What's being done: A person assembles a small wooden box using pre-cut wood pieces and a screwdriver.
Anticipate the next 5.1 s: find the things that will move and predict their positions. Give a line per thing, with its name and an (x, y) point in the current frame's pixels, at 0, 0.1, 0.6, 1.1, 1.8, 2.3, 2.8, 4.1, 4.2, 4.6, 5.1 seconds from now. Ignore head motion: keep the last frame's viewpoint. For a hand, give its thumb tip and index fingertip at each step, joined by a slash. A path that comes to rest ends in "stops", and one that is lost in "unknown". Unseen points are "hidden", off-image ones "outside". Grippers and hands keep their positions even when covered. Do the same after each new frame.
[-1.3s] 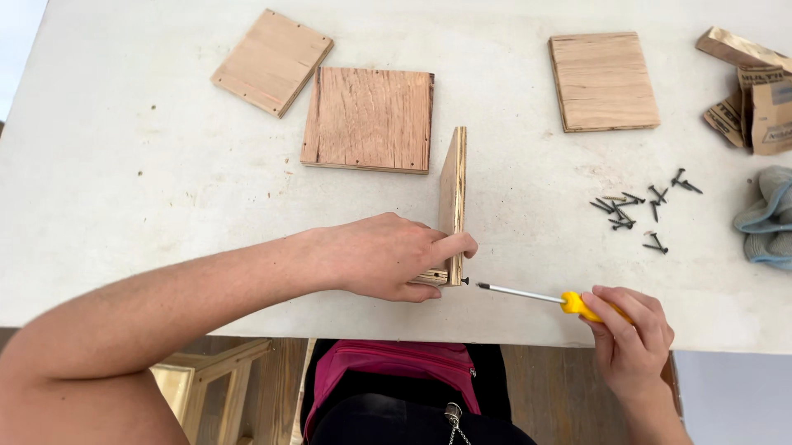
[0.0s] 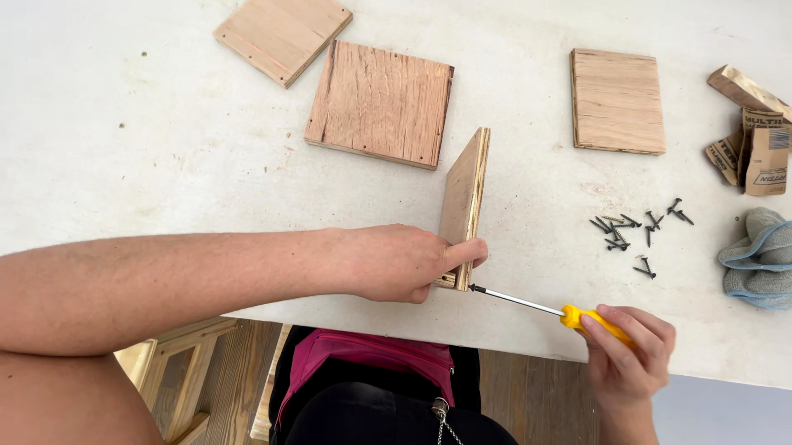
yellow-handled screwdriver: (569, 316) (570, 315) (568, 324) (560, 324) (565, 320) (567, 336) (550, 315) (567, 319) (565, 320) (563, 319) (553, 318)
right hand: (585, 320)/(588, 318) (585, 329)/(594, 322) (576, 334)/(600, 322) (584, 330)/(572, 331) (581, 333)/(572, 336) (574, 345)/(586, 330) (558, 331)/(557, 314) (568, 336)/(583, 320) (568, 342)/(582, 321) (576, 334)/(582, 320) (566, 327)/(577, 326)

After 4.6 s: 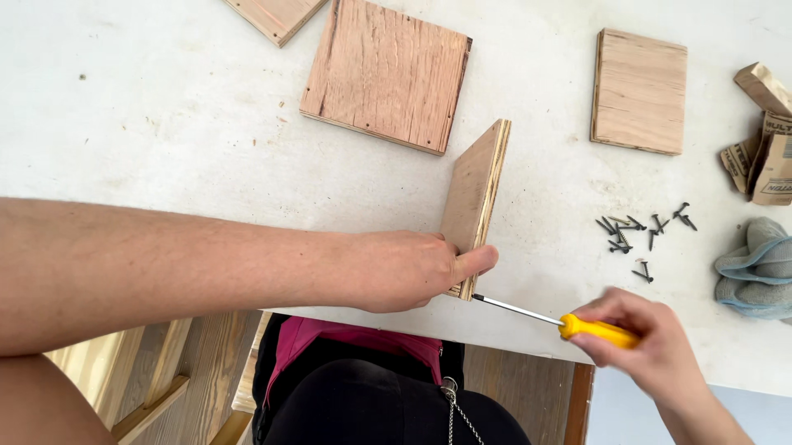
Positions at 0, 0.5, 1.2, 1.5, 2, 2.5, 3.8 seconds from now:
yellow-handled screwdriver: (567, 325) (555, 322) (565, 334) (554, 333) (576, 328) (558, 328) (579, 278)
L-shaped plywood panel assembly: (473, 216) (471, 219) (475, 217) (476, 220) (480, 211) (476, 214) (446, 230)
left hand: (418, 279)/(471, 274) (415, 281)/(468, 278) (416, 275)/(472, 273) (422, 281)/(473, 274) (420, 277)/(471, 271) (419, 279)/(468, 274) (330, 264)/(353, 218)
right hand: (576, 338)/(584, 325) (567, 330)/(576, 330) (561, 343)/(578, 330) (560, 343)/(558, 342) (567, 325)/(587, 320) (554, 347)/(558, 343) (428, 307)/(472, 232)

